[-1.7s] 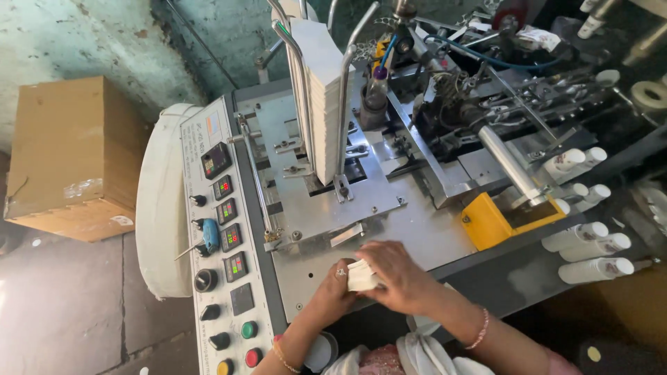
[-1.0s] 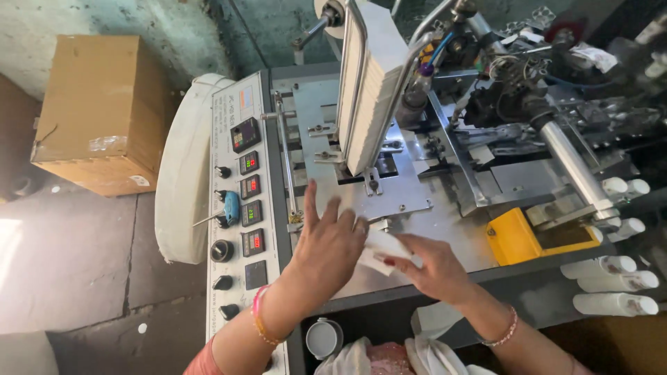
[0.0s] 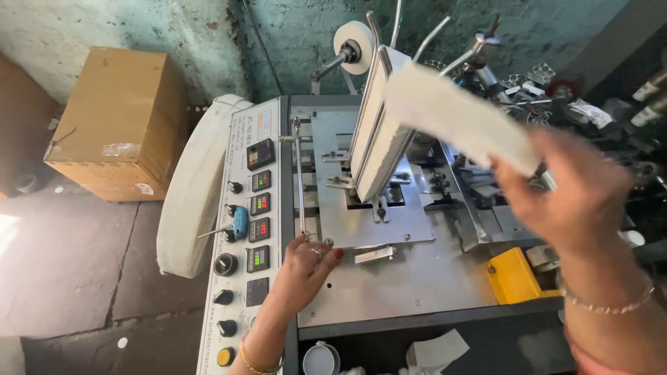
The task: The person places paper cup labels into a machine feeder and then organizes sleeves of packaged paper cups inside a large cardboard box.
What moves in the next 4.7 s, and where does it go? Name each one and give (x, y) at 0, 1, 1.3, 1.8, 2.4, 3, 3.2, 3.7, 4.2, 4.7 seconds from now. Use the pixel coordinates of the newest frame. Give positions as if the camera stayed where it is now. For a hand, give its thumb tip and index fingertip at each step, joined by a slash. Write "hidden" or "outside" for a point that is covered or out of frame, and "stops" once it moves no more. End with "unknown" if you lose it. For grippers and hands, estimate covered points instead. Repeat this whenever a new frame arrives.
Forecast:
stack of printed paper cup labels: (438, 351) (438, 351) (438, 351) (430, 360) (451, 351) (462, 273) (447, 280) (437, 279) (458, 262) (451, 260)
left hand: (337, 256)/(333, 262) (398, 314)/(392, 314) (412, 336)/(408, 335) (402, 336)/(399, 334) (413, 329)/(405, 318) (424, 287)/(438, 264) (418, 300)/(431, 276) (415, 307)/(427, 283) (440, 282)/(455, 264) (426, 288)/(426, 285)
right hand: (500, 147)/(512, 131) outside (441, 371)/(439, 371) (420, 364)/(429, 337) (426, 372)/(432, 354) (458, 313)/(462, 291) (451, 333)/(455, 306) (434, 327)/(441, 310) (459, 305)/(467, 292) (448, 273)/(453, 256)

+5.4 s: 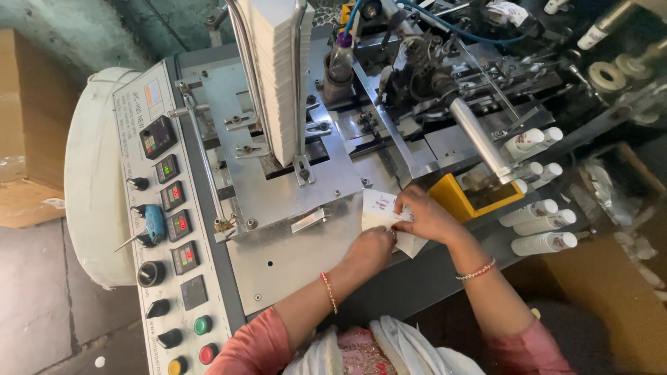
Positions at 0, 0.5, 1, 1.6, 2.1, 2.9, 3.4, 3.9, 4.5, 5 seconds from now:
stack of printed paper cup labels: (392, 219) (401, 210) (407, 207) (414, 212) (414, 212) (414, 212) (414, 212) (414, 212) (407, 208) (398, 208)
thin bundle of printed cup labels: hidden hidden hidden (360, 254) (360, 259) (363, 320) (373, 298) (354, 286) (338, 265) (339, 261)
left hand: (389, 246)/(389, 242) (386, 253)/(383, 254) (357, 254)/(355, 252) (334, 262)/(335, 249) (339, 262)/(338, 254) (371, 315)/(345, 308) (366, 302)/(354, 278) (348, 287)/(344, 270) (319, 259)/(316, 246) (316, 242)/(313, 229)
right hand: (396, 228)/(400, 209) (410, 223)/(409, 209) (414, 218)/(420, 206) (369, 267)/(368, 245) (362, 271)/(367, 250) (377, 304)/(370, 290) (359, 284)/(366, 271) (344, 269)/(360, 265) (396, 217)/(398, 201) (403, 224)/(403, 204)

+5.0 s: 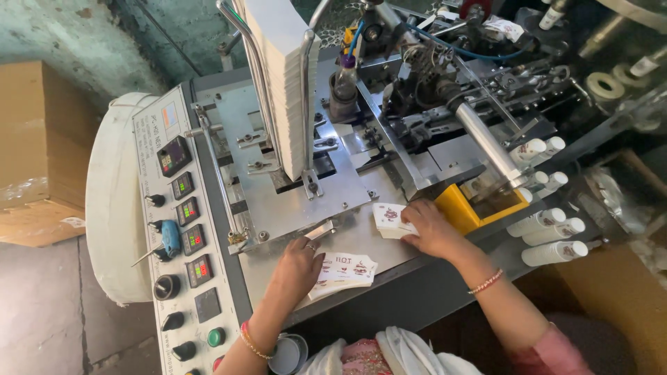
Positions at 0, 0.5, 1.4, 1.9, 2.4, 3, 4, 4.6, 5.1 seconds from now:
stack of printed paper cup labels: (401, 221) (403, 222) (409, 226) (409, 226) (409, 226) (401, 223) (412, 241) stops
thin bundle of printed cup labels: hidden (399, 222) (363, 313) (358, 304) (346, 264) (345, 260) (336, 261) (336, 261) hidden
thin bundle of printed cup labels: hidden hidden hidden hidden hidden hidden (368, 313) (368, 309) (347, 263)
left hand: (321, 255)/(318, 243) (344, 268)/(348, 270) (376, 333)/(361, 319) (361, 316)/(354, 299) (338, 267)/(333, 280) (340, 283)/(325, 249) (370, 338)/(367, 318) (373, 323)/(361, 307) (348, 282)/(344, 270)
right hand: (407, 237)/(406, 217) (411, 242)/(419, 228) (385, 321)/(380, 311) (350, 288)/(366, 284) (354, 278)/(350, 253) (403, 240)/(400, 219) (393, 310)/(382, 302) (361, 293)/(381, 290) (357, 282)/(352, 246)

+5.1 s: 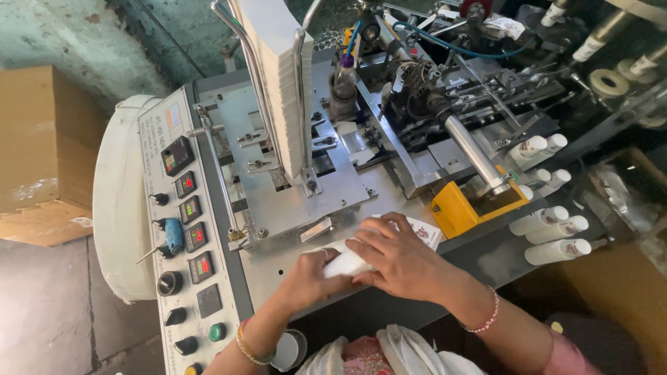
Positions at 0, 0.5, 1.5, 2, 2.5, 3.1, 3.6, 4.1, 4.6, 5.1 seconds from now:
stack of printed paper cup labels: (417, 231) (417, 231) (417, 231) (417, 231) (417, 231) (417, 231) (417, 231) (417, 231) (394, 260) (368, 294)
thin bundle of printed cup labels: hidden hidden (384, 283) (374, 301) (361, 329) (364, 304) (342, 258) (349, 257) (344, 257) (338, 260)
left hand: (347, 280)/(344, 268) (344, 273)/(325, 246) (366, 304)/(368, 304) (368, 316)/(367, 303) (374, 357)/(361, 335) (372, 322)/(361, 301) (351, 287)/(343, 273) (348, 276)/(328, 249) (327, 260)/(320, 247) (373, 317)/(374, 317)
right hand: (356, 279)/(351, 244) (375, 239)/(380, 228) (398, 300)/(403, 293) (388, 308)/(387, 296) (385, 336)/(379, 325) (355, 289)/(374, 282) (348, 279)/(355, 257) (359, 253)/(360, 238) (418, 272)/(409, 265) (396, 308)/(400, 301)

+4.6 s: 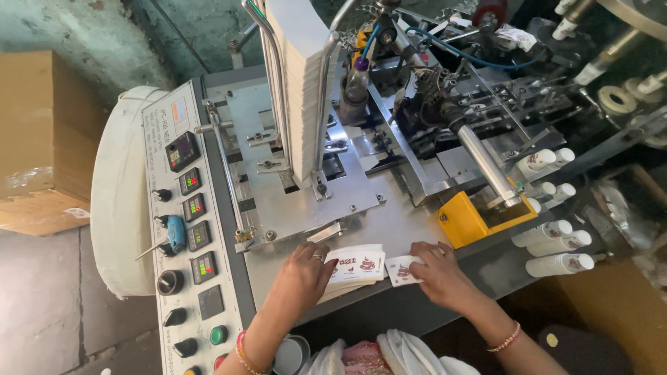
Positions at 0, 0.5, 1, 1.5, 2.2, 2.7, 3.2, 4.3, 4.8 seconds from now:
stack of printed paper cup labels: (409, 270) (395, 304) (392, 314) (377, 320) (358, 260) (354, 276) (358, 271) (351, 272) (312, 236)
left hand: (334, 264)/(327, 250) (380, 325)/(380, 325) (371, 323)/(378, 307) (377, 333)/(371, 299) (356, 265)/(352, 254) (348, 303)/(341, 260) (335, 285)/(340, 248) (327, 283)/(337, 254) (324, 221)/(301, 182)
right hand: (422, 280)/(413, 272) (404, 317)/(409, 310) (403, 320)/(398, 300) (393, 319)/(375, 303) (382, 256)/(367, 241) (362, 300)/(363, 260) (367, 290)/(356, 250) (374, 286)/(364, 252) (322, 257)/(310, 251)

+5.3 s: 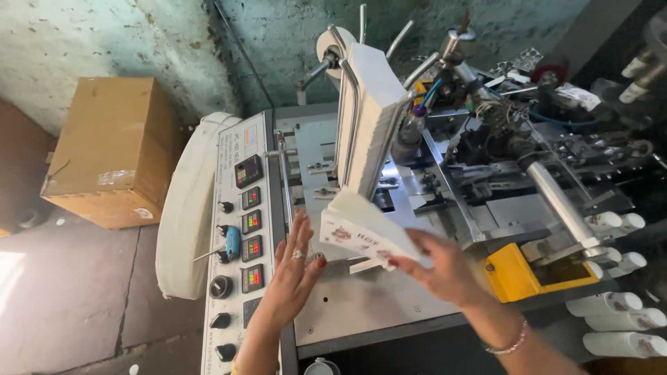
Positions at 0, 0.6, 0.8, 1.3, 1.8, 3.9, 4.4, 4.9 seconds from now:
stack of printed paper cup labels: (370, 231) (382, 42) (385, 41) (385, 41) (385, 41) hidden hidden hidden
left hand: (324, 259)/(306, 218) (320, 282)/(319, 285) (317, 284)/(315, 282) (335, 267)/(332, 267) (373, 88)/(367, 93) unknown
right hand: (396, 262)/(391, 237) (416, 101)/(410, 62) (453, 90)/(451, 90) (438, 84)/(421, 74) (487, 236)/(471, 219) outside outside outside/(653, 312)

